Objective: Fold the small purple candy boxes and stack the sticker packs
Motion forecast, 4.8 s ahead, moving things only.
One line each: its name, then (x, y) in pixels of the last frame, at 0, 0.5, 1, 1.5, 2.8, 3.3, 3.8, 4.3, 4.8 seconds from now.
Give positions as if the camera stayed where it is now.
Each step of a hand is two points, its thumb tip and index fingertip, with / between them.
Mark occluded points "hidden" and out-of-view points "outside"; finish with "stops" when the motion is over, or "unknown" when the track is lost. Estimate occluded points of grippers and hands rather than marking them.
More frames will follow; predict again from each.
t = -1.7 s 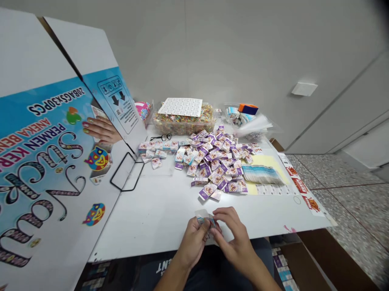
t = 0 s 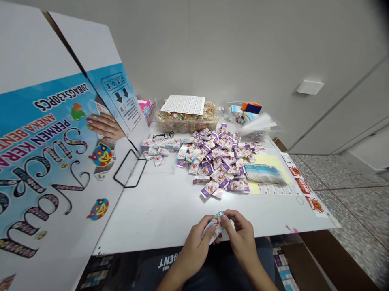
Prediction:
small blue and white candy box: (215, 227) (214, 228) (201, 196) (182, 139) stops
small blue and white candy box: hidden hidden hidden hidden hidden hidden (282, 174) (261, 189) (214, 240)
left hand: (217, 223)/(223, 220) (216, 224)/(221, 223) (197, 188)/(190, 195) (212, 199)/(212, 187) (195, 208)/(196, 203) (195, 208)/(196, 203) (195, 207)/(196, 203) (211, 220)/(211, 206) (216, 224)/(223, 229)
right hand: (223, 216)/(220, 216) (223, 219)/(221, 225) (238, 209)/(232, 208) (283, 187)/(280, 184) unknown

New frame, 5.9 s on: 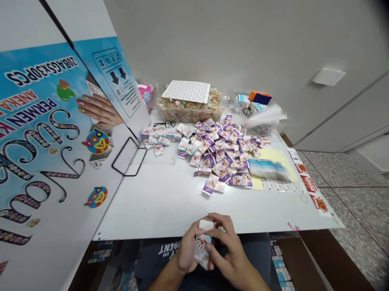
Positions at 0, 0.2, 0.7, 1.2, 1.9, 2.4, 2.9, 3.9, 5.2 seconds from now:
small blue and white candy box: (203, 245) (213, 231) (212, 225) (215, 220) (205, 215) (204, 145) stops
small blue and white candy box: hidden hidden hidden hidden hidden hidden hidden (292, 170) (219, 228)
left hand: (206, 226)/(216, 221) (215, 230)/(220, 224) (218, 222)/(220, 220) (217, 220)/(221, 213) (200, 205)/(209, 209) (200, 152)/(187, 141) (190, 194)/(181, 186) (186, 191)/(181, 185) (222, 214)/(226, 214)
right hand: (210, 244)/(203, 236) (218, 228)/(218, 234) (223, 217)/(217, 210) (225, 212)/(220, 208) (208, 218)/(205, 200) (225, 181)/(231, 172) (286, 172)/(288, 174) (297, 166)/(292, 172) (220, 227)/(220, 225)

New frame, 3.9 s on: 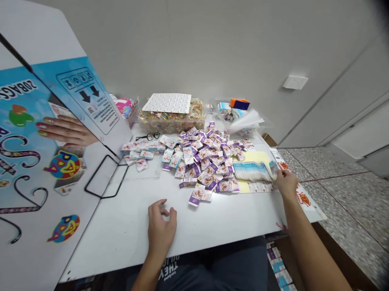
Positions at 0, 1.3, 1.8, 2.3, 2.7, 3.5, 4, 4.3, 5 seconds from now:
small blue and white candy box: (275, 170) (206, 242) (201, 242) (205, 242) (204, 232) (203, 229) (187, 209) (193, 148) (193, 148)
left hand: (171, 206)/(165, 200) (207, 226)/(213, 225) (197, 224)/(200, 226) (205, 226)/(207, 229) (207, 227)/(209, 228) (204, 228)/(208, 223) (186, 202)/(183, 201) (188, 170)/(179, 164) (183, 215)/(185, 219)
right hand: (278, 165)/(275, 172) (206, 240)/(206, 238) (208, 241)/(205, 225) (208, 234)/(211, 242) (213, 233)/(206, 221) (212, 230)/(205, 216) (225, 209)/(222, 199) unknown

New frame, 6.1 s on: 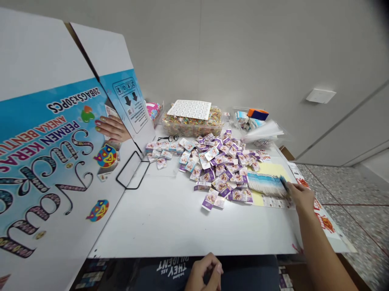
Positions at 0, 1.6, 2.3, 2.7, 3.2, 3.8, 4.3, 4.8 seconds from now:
small blue and white candy box: hidden (280, 187) (228, 227) (220, 256) (209, 254) (205, 258) (205, 241) (205, 240)
left hand: (221, 262)/(221, 277) (239, 271)/(242, 276) (233, 232)/(235, 218) (216, 263)/(220, 247) (201, 238)/(207, 243) (204, 238)/(206, 246) (212, 233)/(215, 231) (212, 237)/(215, 230)
right hand: (286, 182)/(287, 186) (282, 183)/(279, 187) (231, 248)/(226, 239) (218, 270)/(215, 255) (215, 257)/(210, 246) (206, 260)/(206, 249) (215, 236)/(208, 224) (213, 228)/(205, 229)

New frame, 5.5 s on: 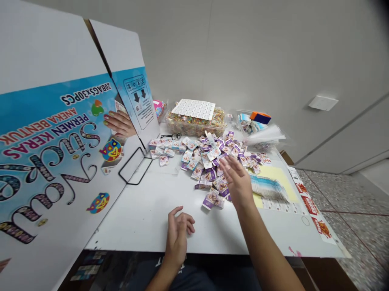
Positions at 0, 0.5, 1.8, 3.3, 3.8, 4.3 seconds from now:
small blue and white candy box: hidden hidden (287, 192) (209, 264) (212, 248) (211, 241)
left hand: (184, 213)/(183, 208) (206, 227)/(205, 218) (206, 228)/(207, 222) (207, 233)/(212, 225) (212, 233)/(220, 236) (205, 221)/(212, 226)
right hand: (227, 165)/(229, 157) (286, 182)/(291, 184) (291, 186)/(289, 191) (211, 263)/(208, 255) (216, 239)/(216, 245) (216, 233)/(216, 224)

